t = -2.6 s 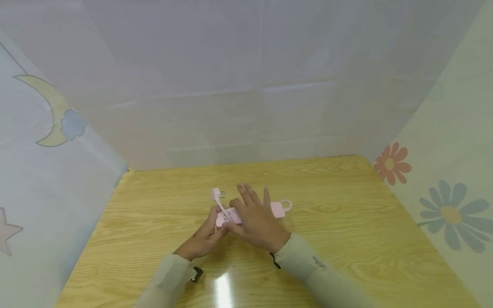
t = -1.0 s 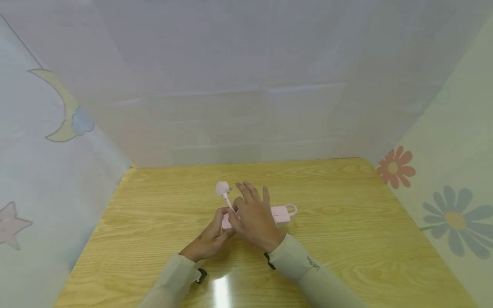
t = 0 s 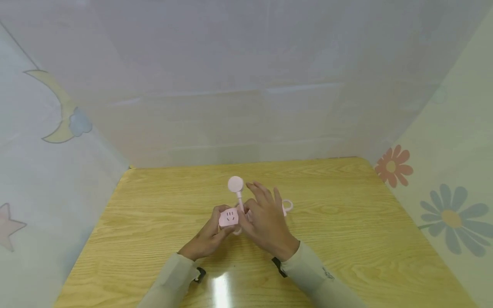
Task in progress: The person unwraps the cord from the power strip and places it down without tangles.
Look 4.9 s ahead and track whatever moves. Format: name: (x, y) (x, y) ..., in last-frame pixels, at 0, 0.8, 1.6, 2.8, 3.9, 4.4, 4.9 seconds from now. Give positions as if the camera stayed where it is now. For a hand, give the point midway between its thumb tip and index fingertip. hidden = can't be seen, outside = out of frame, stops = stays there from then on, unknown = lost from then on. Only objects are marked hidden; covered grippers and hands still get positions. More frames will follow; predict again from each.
pink power strip with cord: (251, 214) (250, 212) (248, 208) (246, 205) stops
left hand: (239, 218) (237, 217) (234, 213) (232, 210) stops
right hand: (246, 215) (258, 224) (266, 233) (269, 239) (268, 252) (273, 245) (290, 218)

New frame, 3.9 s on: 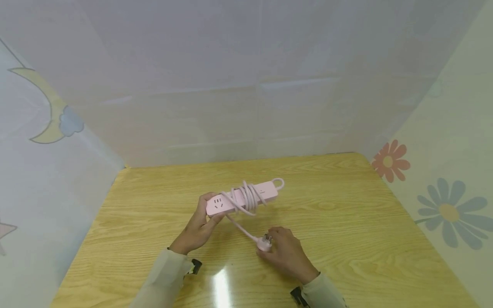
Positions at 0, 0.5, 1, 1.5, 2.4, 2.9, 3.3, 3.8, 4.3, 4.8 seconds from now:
pink power strip with cord: (242, 199) (242, 201) (242, 202) (242, 202) (245, 205) (245, 207) (245, 208) (246, 213) stops
left hand: (227, 205) (228, 206) (227, 207) (226, 209) (229, 210) (229, 212) (229, 213) (229, 216) stops
right hand: (266, 250) (270, 242) (287, 215) (286, 202) (272, 196) (271, 201) (271, 205) (273, 214) (274, 219) (272, 220)

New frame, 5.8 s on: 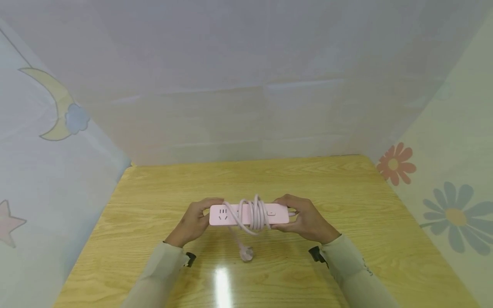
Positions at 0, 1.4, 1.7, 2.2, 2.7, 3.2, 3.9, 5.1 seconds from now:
pink power strip with cord: (250, 214) (249, 220) (248, 219) (250, 214) (251, 209) (252, 206) (254, 203) (254, 203)
left hand: (228, 210) (221, 210) (221, 212) (222, 215) (221, 218) (221, 221) (219, 224) (214, 216)

